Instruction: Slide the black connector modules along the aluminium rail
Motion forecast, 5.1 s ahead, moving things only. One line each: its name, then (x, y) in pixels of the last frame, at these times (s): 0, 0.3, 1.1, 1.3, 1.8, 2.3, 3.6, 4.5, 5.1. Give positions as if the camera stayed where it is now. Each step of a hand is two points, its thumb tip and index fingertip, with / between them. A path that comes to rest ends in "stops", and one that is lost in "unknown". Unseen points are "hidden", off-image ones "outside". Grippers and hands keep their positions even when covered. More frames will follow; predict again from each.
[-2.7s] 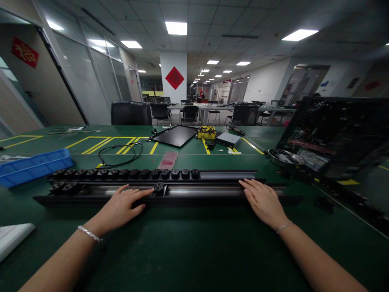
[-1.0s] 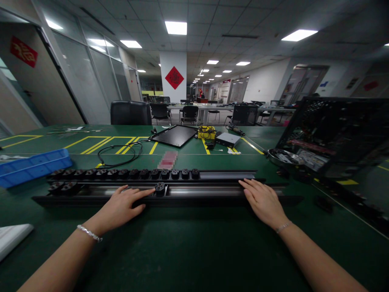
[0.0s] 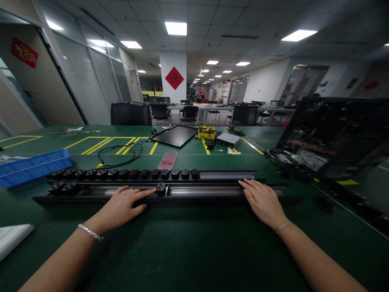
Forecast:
left hand: (145, 204)/(154, 189) (145, 205)/(155, 190) (148, 205)/(157, 190) (149, 206)/(158, 190) (149, 205)/(158, 190) (149, 205)/(159, 190) (150, 205)/(160, 190) (154, 207)/(162, 191) (154, 206)/(162, 191)

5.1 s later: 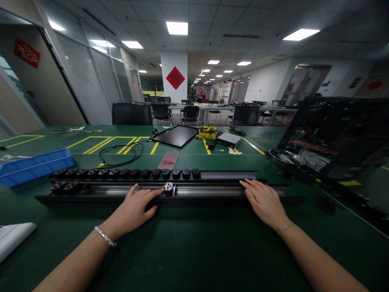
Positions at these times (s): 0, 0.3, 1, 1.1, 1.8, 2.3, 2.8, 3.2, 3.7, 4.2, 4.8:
left hand: (155, 206)/(163, 191) (155, 206)/(163, 191) (156, 206)/(164, 190) (156, 206)/(164, 190) (156, 206)/(165, 190) (156, 205)/(166, 189) (158, 206)/(167, 189) (161, 209)/(167, 190) (163, 213)/(169, 191) stops

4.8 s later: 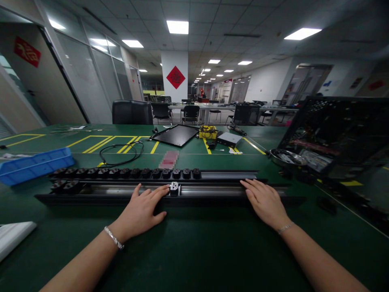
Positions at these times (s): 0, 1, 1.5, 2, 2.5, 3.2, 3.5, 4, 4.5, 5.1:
black connector module: (174, 188) (177, 188) (177, 189) (178, 190) (181, 189) (182, 190) (182, 189) (184, 189) stops
left hand: (164, 212)/(171, 190) (165, 207)/(172, 191) (171, 201)/(171, 194) (174, 202)/(173, 195) (174, 203)/(175, 193) (173, 202)/(176, 192) (174, 202)/(176, 192) (173, 202)/(178, 192) stops
right hand: (248, 190)/(241, 182) (246, 191)/(240, 182) (232, 204)/(228, 188) (229, 208)/(221, 191) (232, 208)/(222, 193) (233, 209)/(219, 195) stops

